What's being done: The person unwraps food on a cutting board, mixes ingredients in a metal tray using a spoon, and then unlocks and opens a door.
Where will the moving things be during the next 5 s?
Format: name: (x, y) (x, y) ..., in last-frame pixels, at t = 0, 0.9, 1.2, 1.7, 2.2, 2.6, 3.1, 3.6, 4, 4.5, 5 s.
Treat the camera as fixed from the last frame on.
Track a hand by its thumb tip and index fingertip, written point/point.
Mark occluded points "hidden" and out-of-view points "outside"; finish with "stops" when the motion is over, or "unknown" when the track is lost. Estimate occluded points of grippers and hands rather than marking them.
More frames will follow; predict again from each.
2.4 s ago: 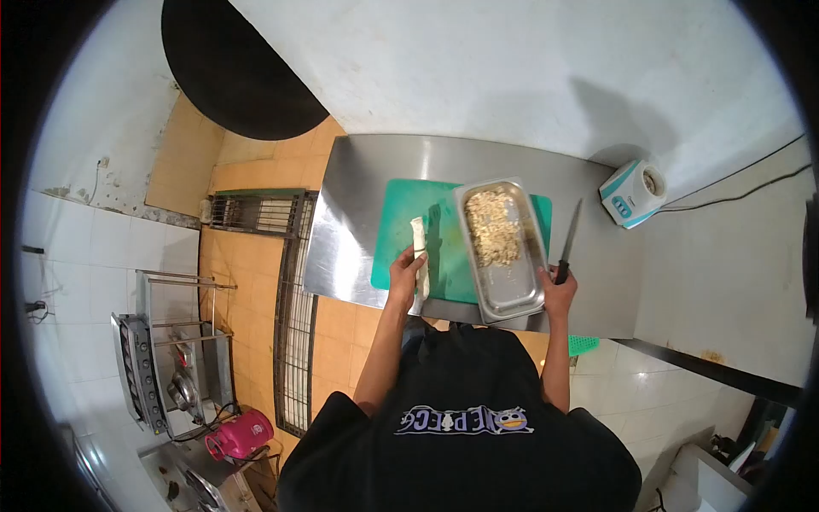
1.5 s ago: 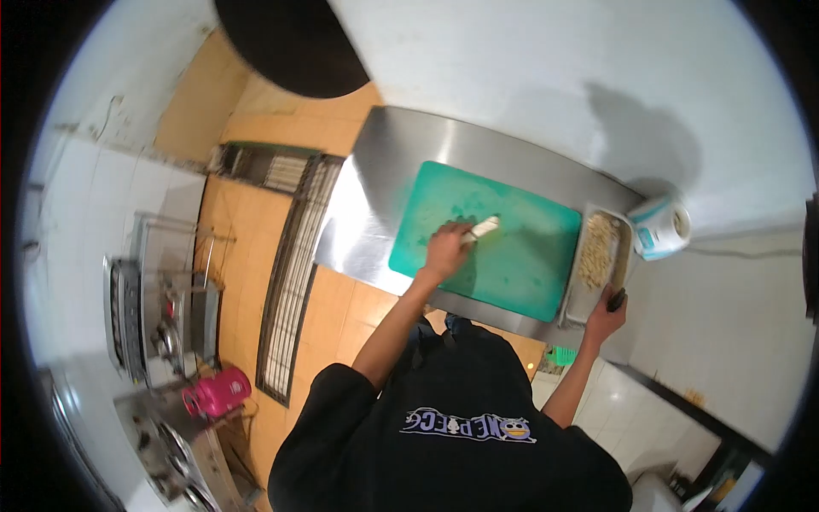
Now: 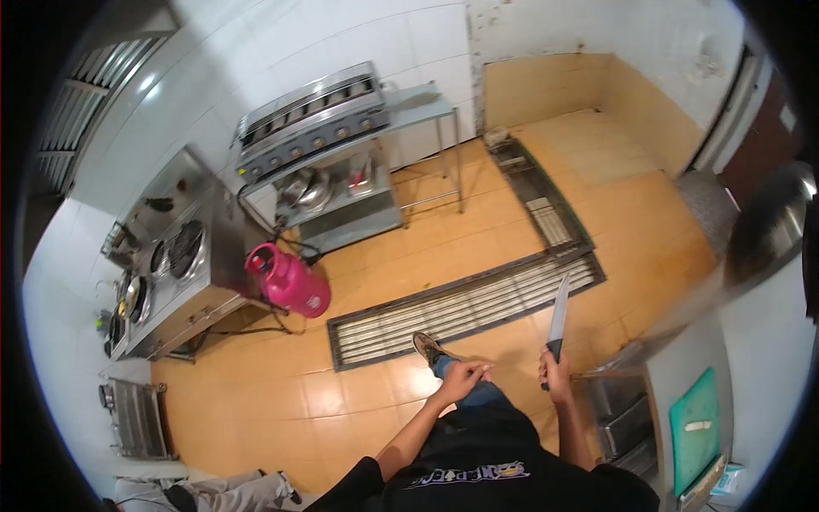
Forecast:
black-handled kitchen knife: (557, 328) (220, 278) (190, 300) (165, 314) (137, 336) (121, 349) (116, 347) (104, 342) (100, 331) (103, 342) (103, 343)
left hand: (486, 366)/(489, 367) (218, 335)/(218, 326) (177, 341)/(177, 332) (151, 329)/(152, 322) (140, 358)/(140, 355) (120, 371)/(120, 368) (114, 356)/(115, 352) (106, 350)/(109, 349) (100, 338)/(103, 336) (102, 347)/(104, 344) (102, 348)/(104, 347)
right hand: (545, 349)/(545, 356) (219, 292)/(224, 294) (189, 309)/(192, 312) (164, 324)/(166, 328) (136, 344)/(139, 346) (121, 355)/(123, 358) (115, 351)/(117, 355) (104, 348)/(106, 349) (99, 339)/(101, 338) (97, 315)/(97, 314) (94, 310)/(94, 310)

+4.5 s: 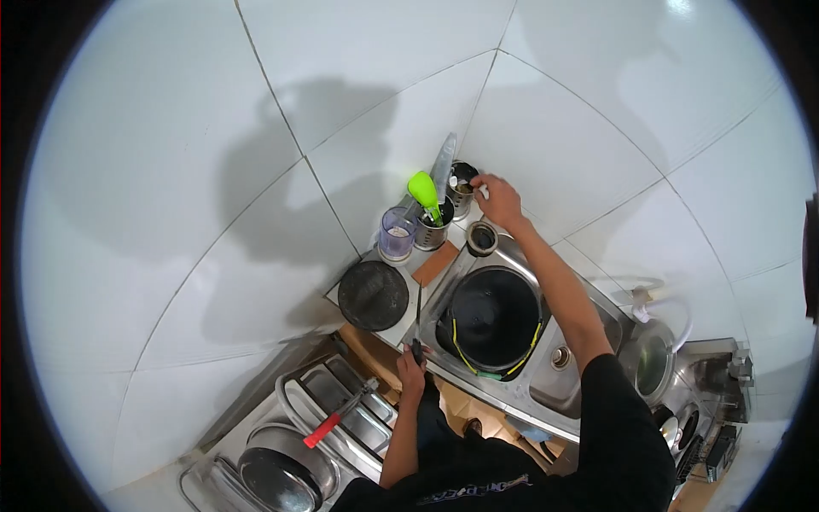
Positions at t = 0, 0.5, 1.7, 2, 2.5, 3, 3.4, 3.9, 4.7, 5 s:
black-handled kitchen knife: (418, 323) (403, 315) (411, 302) (384, 313) (373, 310) (390, 305) (427, 300) (441, 338) (487, 339) (486, 343)
metal spoon: hidden (464, 164) (439, 319) (418, 321) (407, 317) (424, 315) hidden hidden hidden hidden
long all-steel knife: (442, 173) (442, 173) (442, 173) (441, 172) (453, 171) (515, 178) (539, 251) (514, 335) (506, 365) (504, 368)
left hand: (403, 343)/(429, 352) (390, 337)/(413, 347) (433, 332)/(437, 333) (411, 341)/(416, 340) (399, 340)/(404, 338) (415, 338)/(420, 336) (433, 330)/(426, 326) (433, 361)/(426, 347) (447, 375)/(446, 360) (448, 378)/(447, 364)
right hand: (475, 192)/(473, 184) (480, 159)/(478, 156) (470, 247)/(465, 242) (446, 162)/(459, 149) (456, 154)/(457, 163) (548, 152)/(536, 143) (604, 217)/(566, 224) (553, 302)/(518, 301) (522, 351)/(509, 327) (524, 353)/(510, 333)

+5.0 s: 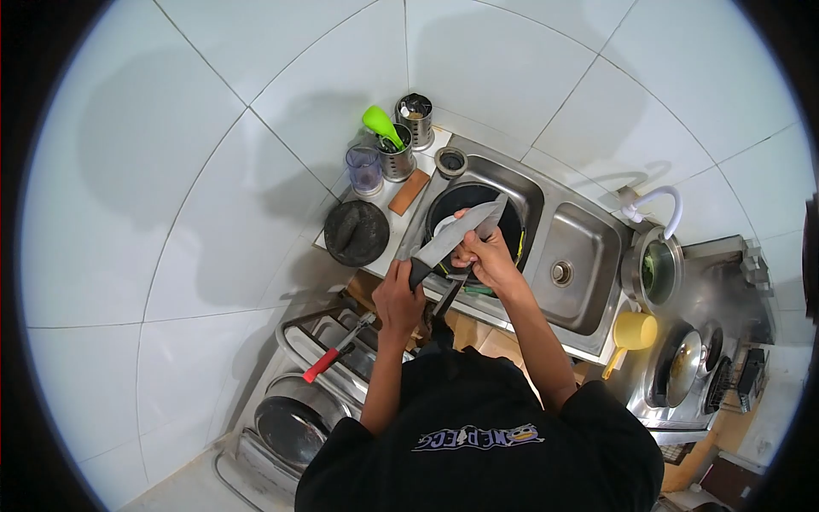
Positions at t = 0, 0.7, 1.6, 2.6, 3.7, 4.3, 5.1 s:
black-handled kitchen knife: (447, 239) (456, 239) (347, 249) (421, 250) (539, 399) (545, 438) (514, 480)
metal spoon: hidden hidden (355, 242) (429, 242) (562, 392) (575, 399) (545, 445)
long all-steel knife: (468, 261) (480, 257) (398, 110) (400, 103) stops
left hand: (417, 282)/(410, 264) (423, 283)/(416, 265) (354, 277)/(350, 279) (426, 276)/(425, 272) (538, 425)/(533, 425) (530, 455)/(529, 455) (499, 491)/(501, 494)
right hand: (471, 231)/(456, 216) (475, 236)/(456, 220) (386, 82)/(383, 99) (446, 266)/(431, 263) (565, 399)/(560, 394) (576, 407)/(569, 406) (549, 450)/(548, 448)

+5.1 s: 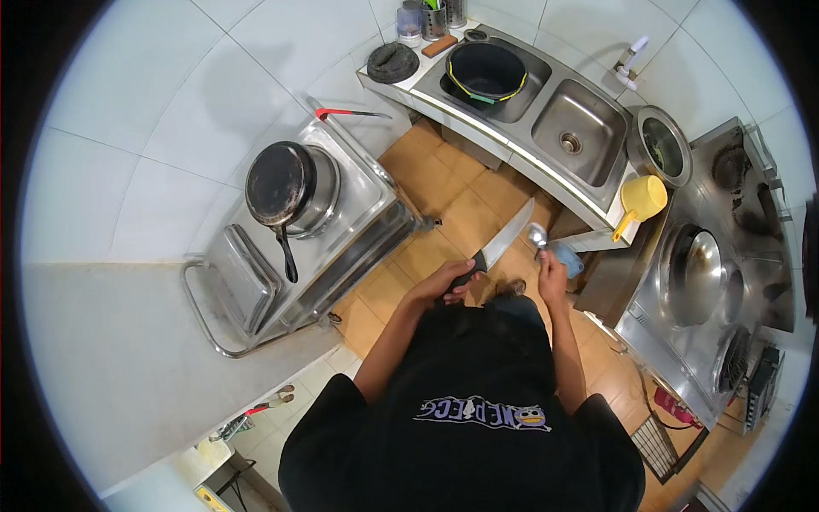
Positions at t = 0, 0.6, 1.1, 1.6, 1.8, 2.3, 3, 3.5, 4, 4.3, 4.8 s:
black-handled kitchen knife: (495, 247) (595, 288) (659, 315) (679, 309) (688, 314) (707, 363) (708, 413) (716, 440) (716, 467) (714, 472) (707, 483)
metal spoon: (540, 247) (632, 287) (683, 318) (681, 330) (694, 342) (714, 368) (714, 423) (712, 449) (714, 471) (708, 478) (703, 490)
left hand: (473, 261)/(477, 280) (579, 310)/(577, 321) (649, 329)/(645, 339) (668, 326)/(661, 333) (677, 330)/(669, 330) (699, 381)/(692, 381) (699, 427)/(694, 428) (708, 450)/(704, 451) (711, 471)/(708, 471) (711, 475)/(708, 475) (704, 487)/(702, 483)
right hand: (545, 252)/(543, 261) (629, 295)/(623, 296) (676, 334)/(683, 322) (679, 341)/(684, 331) (693, 349)/(695, 345) (711, 376)/(712, 377) (706, 426)/(707, 425) (710, 453)/(708, 453) (712, 475)/(710, 474) (707, 482)/(704, 481) (702, 494)/(699, 493)

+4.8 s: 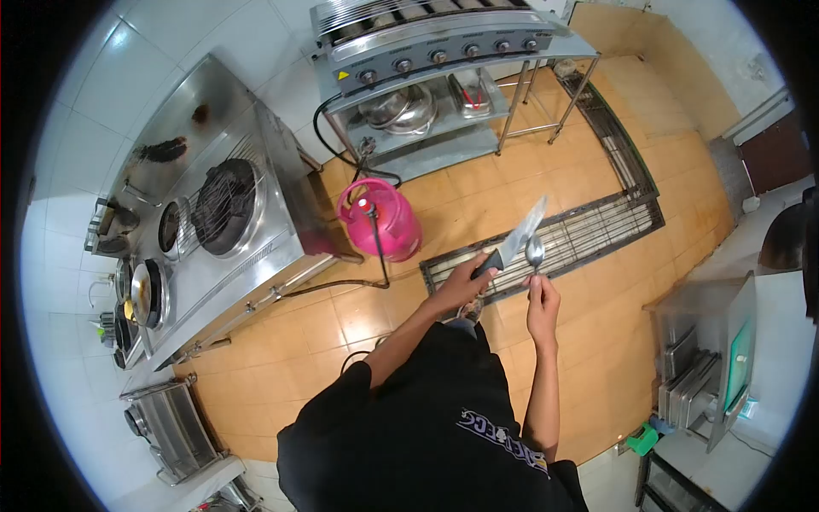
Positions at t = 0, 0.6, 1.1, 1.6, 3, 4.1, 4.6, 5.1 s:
black-handled kitchen knife: (511, 243) (678, 293) (720, 322) (748, 341) (748, 387) stops
long pale wrapped food bundle: hidden hidden (739, 359) (739, 359) (739, 359) (748, 372) stops
metal spoon: (535, 264) (689, 309) (719, 336) (733, 370) (754, 392) stops
left hand: (496, 272)/(493, 267) (660, 309)/(652, 309) (708, 333)/(704, 331) (739, 348)/(737, 347) (744, 392)/(743, 388) (751, 373)/(749, 371) (749, 377)/(748, 374) (748, 381)/(747, 377)
right hand: (536, 277)/(526, 287) (677, 314)/(673, 318) (707, 342)/(700, 343) (725, 377)/(719, 378) (742, 388)/(738, 385) (738, 386)/(737, 386) (737, 387)/(740, 386) (747, 386)/(749, 381)

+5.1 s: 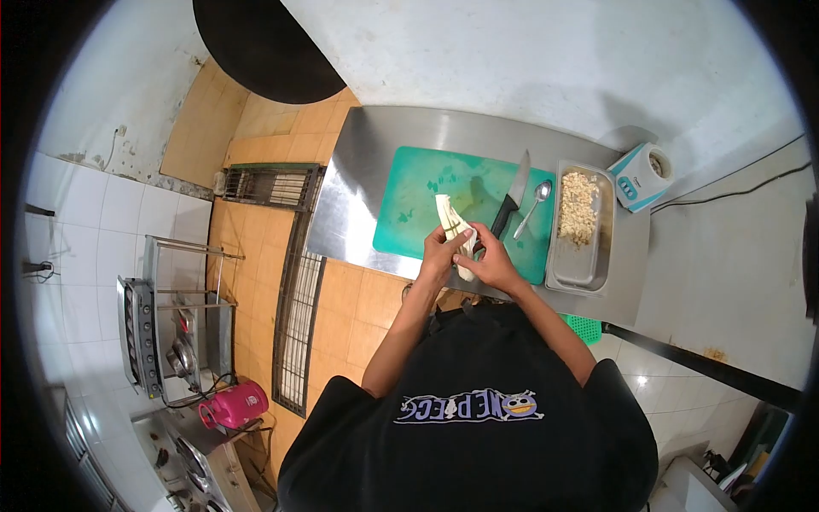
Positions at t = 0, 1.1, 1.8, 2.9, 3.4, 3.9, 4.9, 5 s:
long pale wrapped food bundle: (457, 233) (464, 236) (468, 240) (470, 235) (468, 232) (457, 232) (417, 199) (417, 199)
left hand: (467, 231)/(464, 225) (451, 235)/(451, 217) (458, 232)/(462, 222) (458, 233)/(456, 219) (456, 225)/(457, 216) (461, 230)/(454, 216) (488, 235)/(484, 207) (497, 241)/(495, 214)
right hand: (459, 253)/(466, 230) (476, 235)/(470, 230) (477, 236)/(473, 233) (464, 248)/(468, 223) (477, 233)/(473, 221) (477, 234)/(463, 229) (523, 236)/(522, 221) (525, 237)/(525, 222)

